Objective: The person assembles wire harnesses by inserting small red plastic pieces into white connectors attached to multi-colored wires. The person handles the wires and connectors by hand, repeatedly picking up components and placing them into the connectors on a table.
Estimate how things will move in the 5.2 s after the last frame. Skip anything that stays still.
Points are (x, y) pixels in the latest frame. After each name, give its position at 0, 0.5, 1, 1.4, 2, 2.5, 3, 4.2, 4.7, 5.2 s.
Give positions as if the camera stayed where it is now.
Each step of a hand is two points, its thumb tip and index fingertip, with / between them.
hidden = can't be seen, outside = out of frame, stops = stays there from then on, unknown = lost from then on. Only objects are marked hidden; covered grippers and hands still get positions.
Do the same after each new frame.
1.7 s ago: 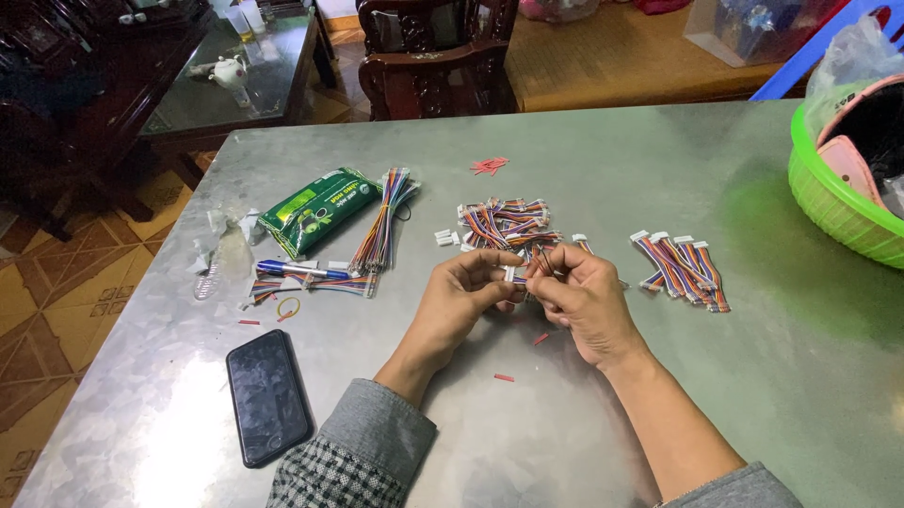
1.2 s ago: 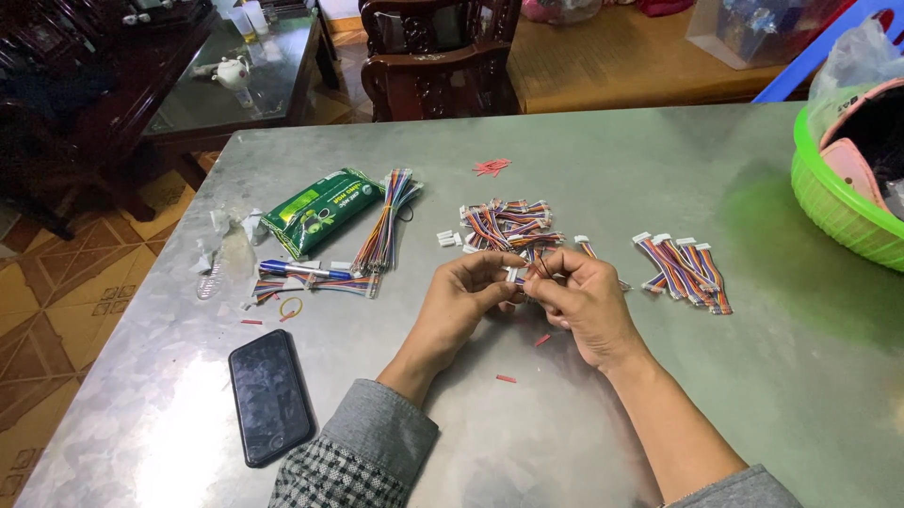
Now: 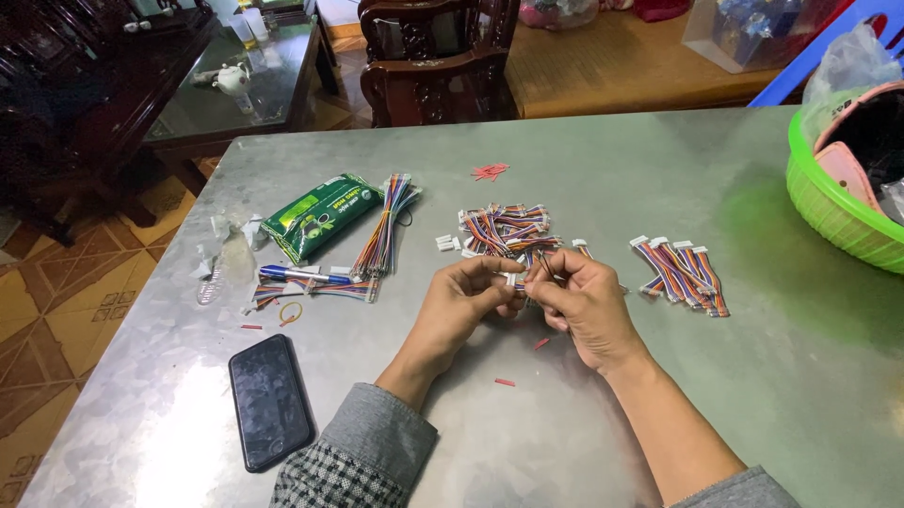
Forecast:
multi-colored wire harness: (534, 271) (530, 273) (531, 275) (532, 275) (529, 279) (526, 285) (524, 286) (622, 282) stops
multi-colored wire harness: hidden hidden hidden hidden hidden hidden hidden (518, 250) (528, 238) (546, 251)
left hand: (512, 289)/(517, 267) (512, 292)/(521, 269) (513, 292)/(520, 269) (515, 291)/(522, 267) (513, 292)/(522, 270) (516, 292)/(524, 269) (515, 292)/(524, 268) (473, 290)/(474, 274) (487, 289)/(495, 268) (486, 284)/(497, 267)
right hand: (525, 288)/(537, 282) (521, 289)/(531, 285) (525, 281)/(534, 282) (525, 291)/(536, 288) (522, 286)/(534, 281) (527, 289)/(539, 286) (526, 297)/(534, 294) (539, 264)/(531, 249) (546, 245)/(544, 235) (546, 275)/(550, 267)

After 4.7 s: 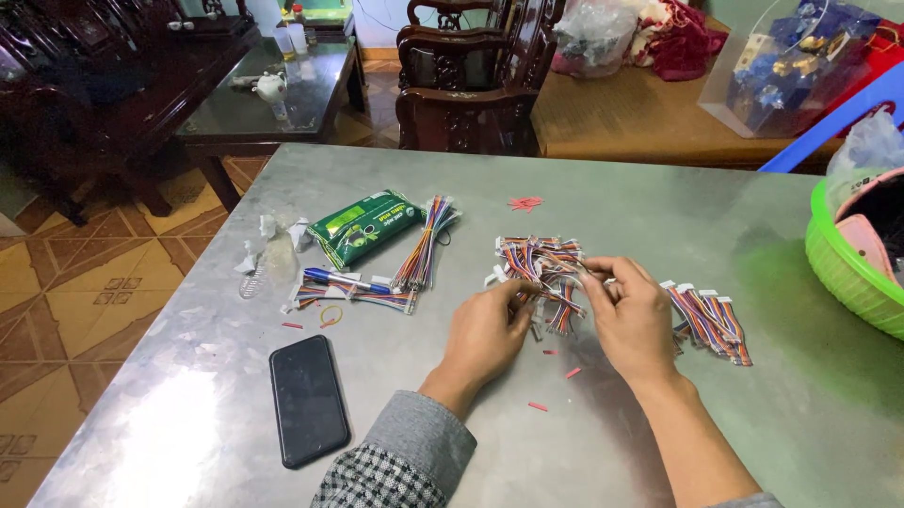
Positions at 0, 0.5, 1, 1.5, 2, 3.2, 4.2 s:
multi-colored wire harness: (572, 268) (586, 283) (566, 301) (571, 294) (548, 314) (587, 283) (586, 287)
left hand: (528, 312)/(536, 294) (529, 307)/(539, 292) (537, 307)/(542, 299) (534, 300)/(533, 267) (531, 307)/(545, 286) (501, 300)/(513, 285) (560, 316)/(564, 318)
right hand: (589, 277)/(588, 268) (585, 305)/(588, 298) (575, 309)/(576, 302) (559, 307)/(558, 299) (537, 328)/(537, 317) (562, 301)/(560, 288) (569, 288)/(570, 289)

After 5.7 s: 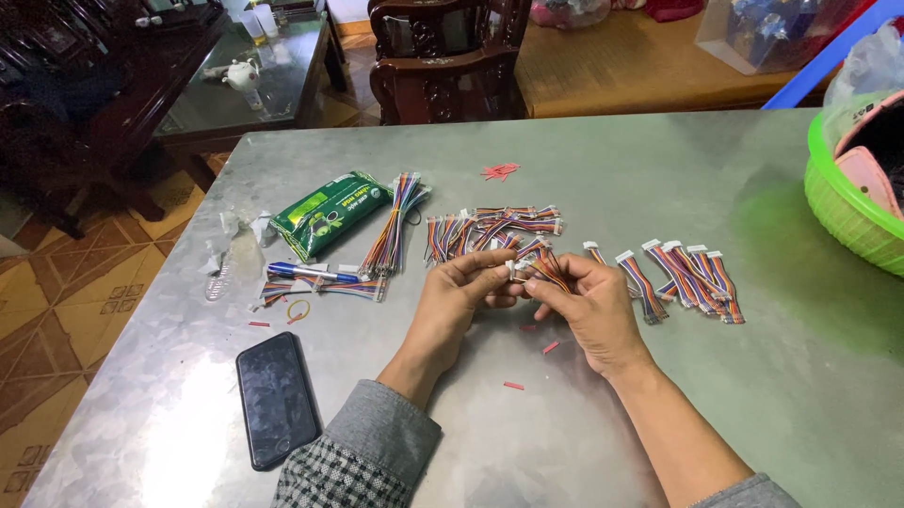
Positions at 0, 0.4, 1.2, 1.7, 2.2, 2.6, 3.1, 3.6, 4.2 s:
left hand: (509, 269)/(512, 255) (510, 271)/(513, 258) (512, 276)/(520, 262) (522, 275)/(526, 271) (519, 289)/(524, 261) (518, 289)/(524, 262) (522, 274)/(524, 266) (522, 290)/(526, 264) (521, 291)/(525, 265)

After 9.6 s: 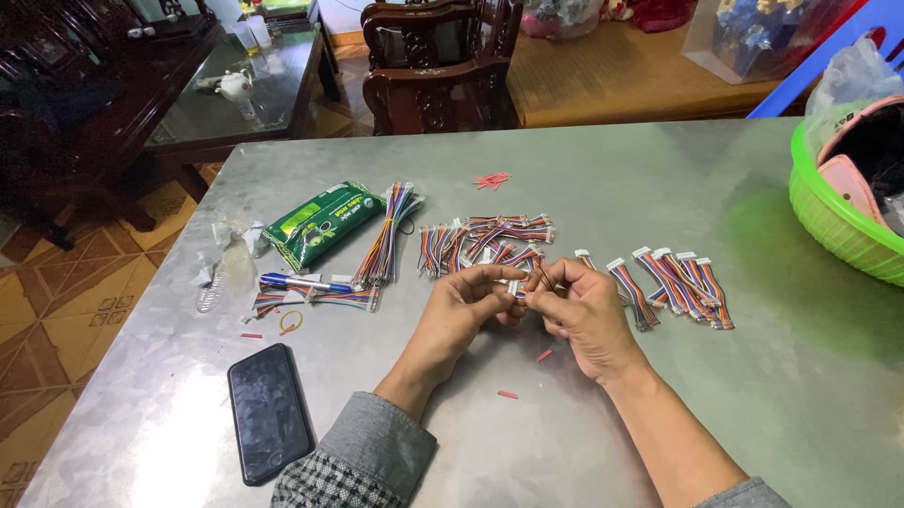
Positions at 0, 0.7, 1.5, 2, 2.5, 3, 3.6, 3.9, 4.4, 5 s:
multi-colored wire harness: (535, 279) (533, 281) (533, 282) (530, 286) (527, 294) (525, 294) (608, 277) (611, 287) (616, 305) (623, 329)
multi-colored wire harness: hidden hidden hidden hidden hidden hidden (527, 285) (521, 280) (545, 265) (520, 310)
small white connector: (513, 288) (513, 288) (513, 288) (514, 290) (514, 289) (514, 289) (582, 272) hidden hidden hidden
left hand: (513, 298)/(519, 274) (513, 296)/(520, 275) (510, 296)/(518, 275) (510, 298)/(520, 277) (511, 298)/(521, 278) (511, 296)/(521, 277) (464, 270)/(470, 255) (484, 295)/(493, 285) (486, 300)/(495, 288) (503, 320)/(503, 297)
right hand: (523, 296)/(539, 295) (528, 291)/(539, 290) (524, 295)/(539, 296) (521, 293)/(534, 289) (525, 295)/(539, 295) (521, 301)/(533, 298) (588, 277)/(602, 265) (523, 280)/(540, 287) (557, 293)/(570, 300) (533, 306)/(528, 292)

